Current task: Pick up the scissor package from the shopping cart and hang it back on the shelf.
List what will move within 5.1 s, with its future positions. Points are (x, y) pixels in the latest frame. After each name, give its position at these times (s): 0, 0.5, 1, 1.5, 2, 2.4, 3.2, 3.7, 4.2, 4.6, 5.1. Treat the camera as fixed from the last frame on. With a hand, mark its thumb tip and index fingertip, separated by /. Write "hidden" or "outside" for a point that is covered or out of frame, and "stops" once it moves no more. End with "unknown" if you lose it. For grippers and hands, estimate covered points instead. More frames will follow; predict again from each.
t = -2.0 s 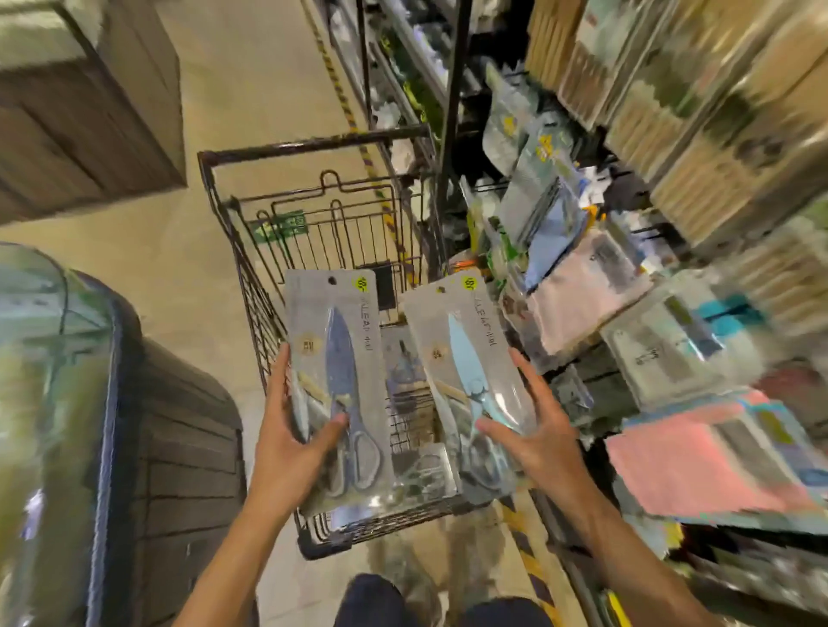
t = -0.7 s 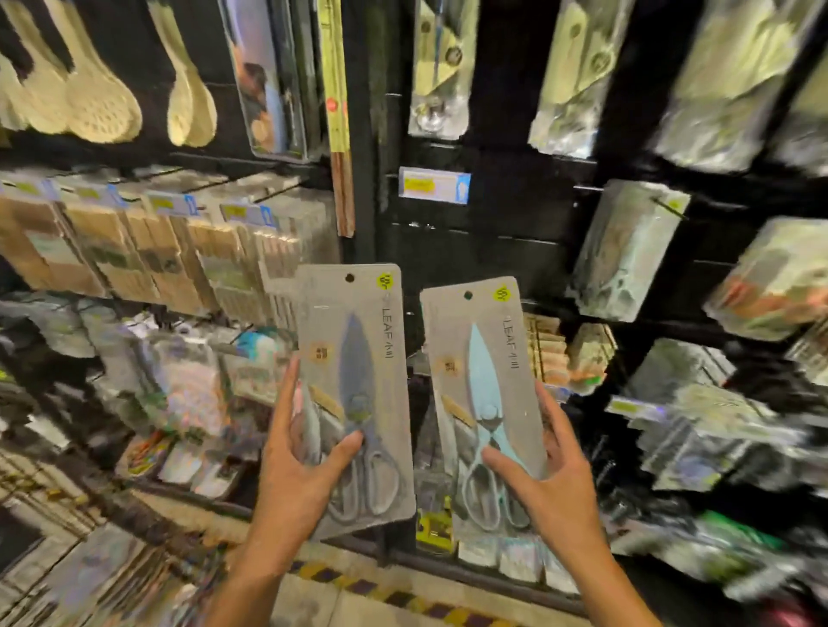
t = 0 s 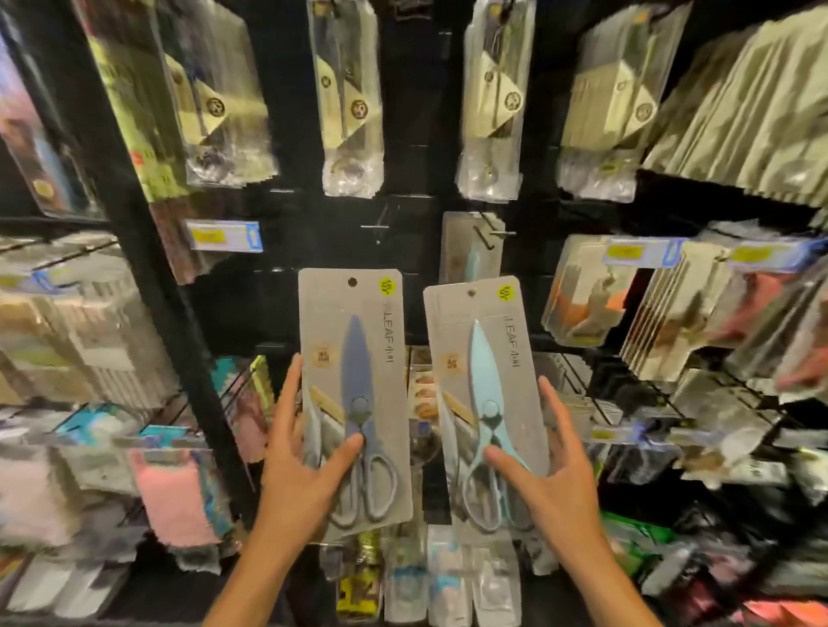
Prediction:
light blue scissors package: (486, 407) (510, 338) (500, 333) (482, 308) (474, 293) (481, 260) hidden hidden hidden hidden hidden
dark blue scissors package: (356, 401) (394, 352) (403, 334) (395, 303) (388, 300) (401, 323) (478, 351) (472, 333) (467, 307) (464, 283) (464, 283)
left hand: (356, 437)/(299, 361) (422, 367)/(372, 299) (420, 345)/(375, 280) (412, 316)/(366, 249) (407, 313)/(360, 247) (419, 335)/(373, 273) (480, 366)/(450, 294) (476, 343)/(448, 284) (482, 316)/(451, 265) (446, 367)/(436, 322) (262, 556)/(242, 520)
right hand: (487, 455)/(542, 383) (510, 376)/(550, 316) (499, 366)/(537, 314) (484, 331)/(518, 296) (476, 318)/(509, 283) (459, 323)/(482, 273) (521, 355)/(531, 312) (502, 345)/(513, 301) (475, 315)/(495, 267) (476, 370)/(481, 341) (324, 518)/(303, 494)

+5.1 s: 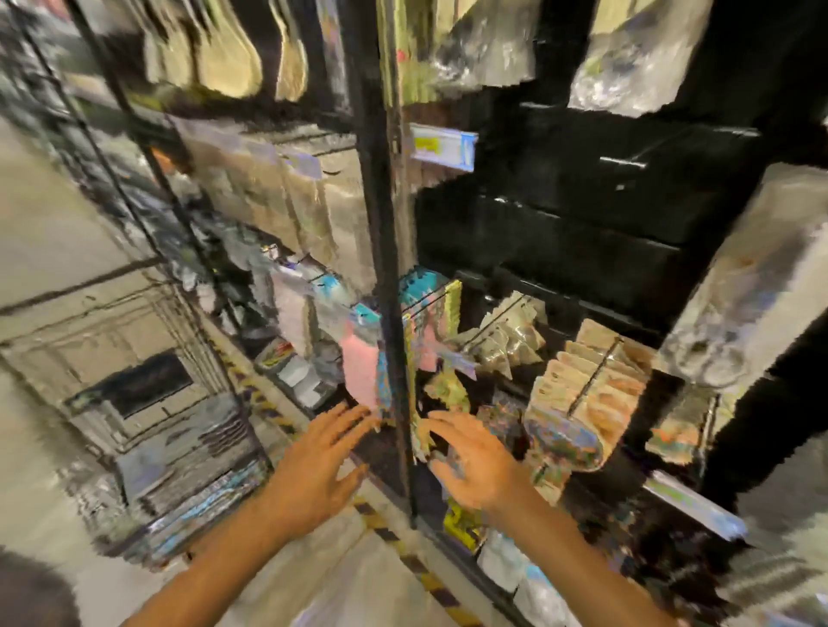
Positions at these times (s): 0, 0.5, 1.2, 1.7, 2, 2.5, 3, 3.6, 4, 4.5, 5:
light blue scissors package: hidden (201, 495) (201, 495) (201, 495) (201, 495) (197, 504) (171, 456) (126, 475) (122, 482) (107, 465) (5, 406)
dark blue scissors package: hidden hidden hidden hidden hidden hidden (156, 483) (156, 483) (191, 489) (179, 467) (97, 344)
left hand: (369, 459)/(373, 418) (113, 539)/(105, 480) (92, 497)/(91, 472) (142, 460)/(141, 473) (152, 485)/(143, 489) (156, 499)/(145, 502) (152, 484)/(136, 485) (132, 478)/(89, 475) (129, 486)/(87, 483) (115, 470)/(72, 464) (14, 412)/outside
right hand: (433, 462)/(427, 428) (208, 483)/(204, 447) (176, 451)/(172, 432) (204, 445)/(194, 441) (207, 471)/(210, 466) (217, 509)/(203, 483) (185, 463)/(180, 446) (184, 484)/(182, 468) (217, 496)/(210, 478) (204, 470)/(189, 464) (135, 366)/(136, 334)

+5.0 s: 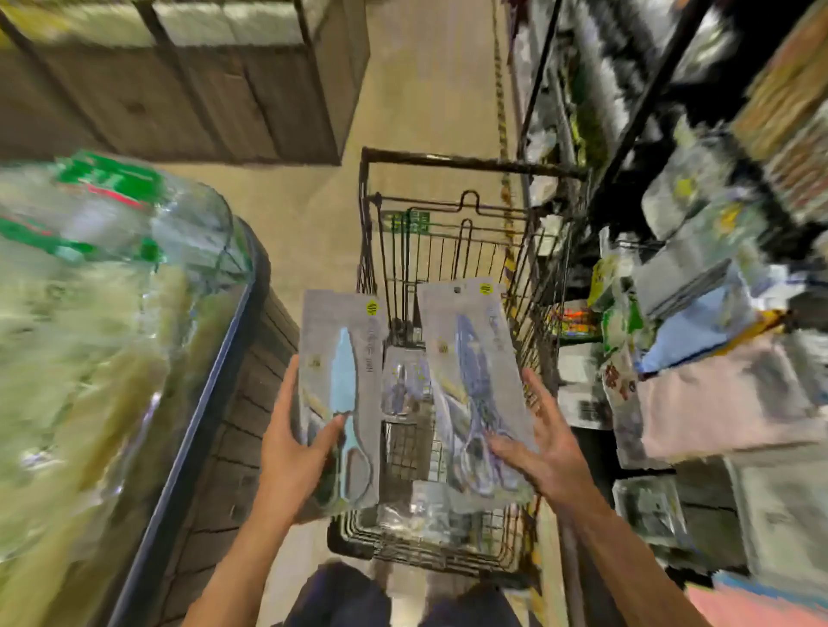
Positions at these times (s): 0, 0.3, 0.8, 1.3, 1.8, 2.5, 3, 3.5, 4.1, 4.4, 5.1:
light blue scissors package: (340, 403) (316, 376) (364, 389) outside hidden hidden hidden hidden hidden hidden hidden
dark blue scissors package: (475, 393) (461, 395) (526, 511) hidden hidden hidden hidden hidden hidden hidden hidden
left hand: (343, 419)/(300, 360) (321, 386)/(271, 315) (367, 415)/(351, 295) outside unknown
right hand: (493, 446)/(521, 377) (468, 451)/(524, 361) (526, 557)/(662, 523) unknown

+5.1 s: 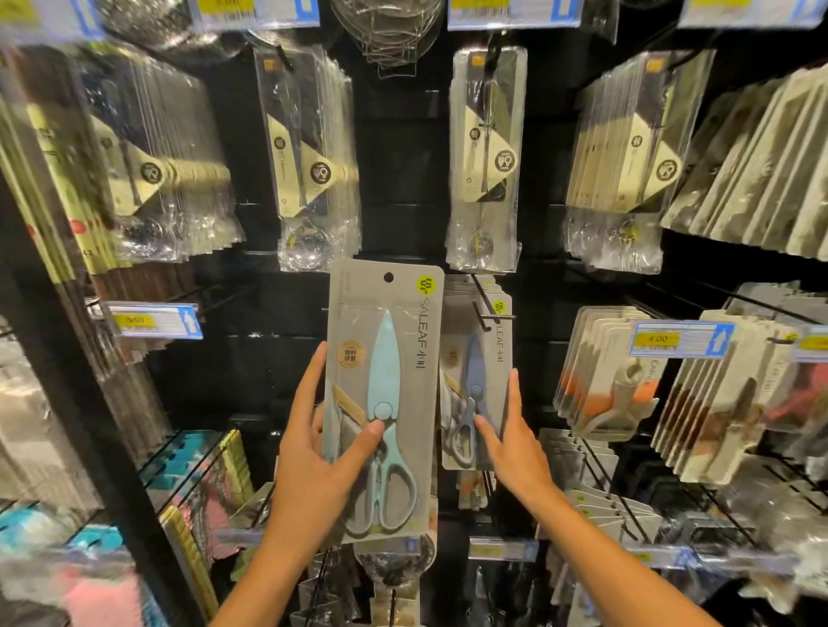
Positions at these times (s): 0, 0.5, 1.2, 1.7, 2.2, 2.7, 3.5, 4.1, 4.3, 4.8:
light blue scissors package: (383, 401) (402, 415) (474, 440) (488, 438) (483, 414) (478, 374) (454, 375) hidden hidden hidden
dark blue scissors package: (474, 381) (481, 351) hidden hidden hidden hidden hidden hidden hidden hidden
left hand: (382, 428)/(327, 348) (402, 439)/(348, 359) (471, 477)/(423, 373) (484, 473)/(435, 372) (483, 449)/(436, 361) (466, 427)/(445, 358) outside outside unknown
right hand: (475, 415)/(517, 369) (448, 432)/(464, 363) (509, 463)/(528, 398) (528, 456)/(538, 397) (507, 436)/(527, 379) (477, 422)/(511, 359) outside outside outside outside

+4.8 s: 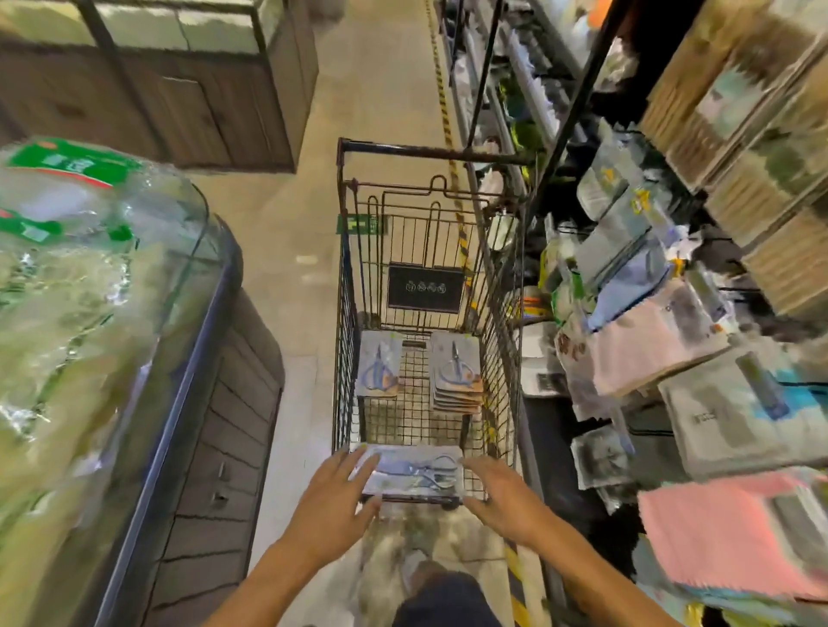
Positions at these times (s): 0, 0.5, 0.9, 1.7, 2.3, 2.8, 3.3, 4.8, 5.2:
dark blue scissors package: (409, 471) (409, 471) (409, 464) (410, 436) (388, 421) (379, 426) (378, 420) (491, 415) outside
light blue scissors package: hidden hidden hidden (389, 437) (389, 437) (412, 460) (413, 453) (654, 583) hidden
left hand: (386, 496)/(377, 458) (405, 459)/(394, 433) (397, 453)/(382, 432) (400, 451)/(390, 426) (393, 423)/(371, 390) (381, 429)/(365, 393) (380, 426)/(364, 386) (475, 452)/(472, 325) outside
right hand: (463, 501)/(461, 461) (454, 464)/(453, 454) (434, 469)/(423, 442) (431, 443)/(427, 418) (425, 439)/(424, 415) (427, 471)/(426, 441) (433, 461)/(419, 435) (614, 624)/(755, 619) unknown

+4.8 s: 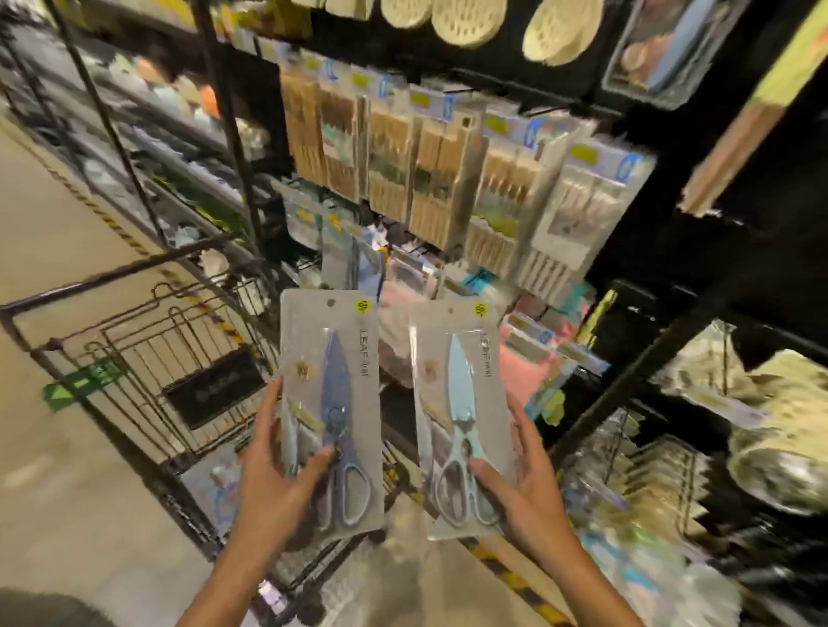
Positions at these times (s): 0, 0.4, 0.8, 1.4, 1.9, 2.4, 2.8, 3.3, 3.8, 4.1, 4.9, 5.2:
dark blue scissors package: (333, 414) (708, 477) outside outside outside outside outside outside outside outside outside outside
light blue scissors package: (461, 416) outside outside outside outside outside outside outside outside hidden hidden hidden
left hand: (340, 442)/(278, 370) (702, 514)/(677, 412) outside outside outside outside outside outside outside outside outside outside
right hand: (469, 456)/(502, 393) outside outside outside outside outside outside outside outside outside outside outside

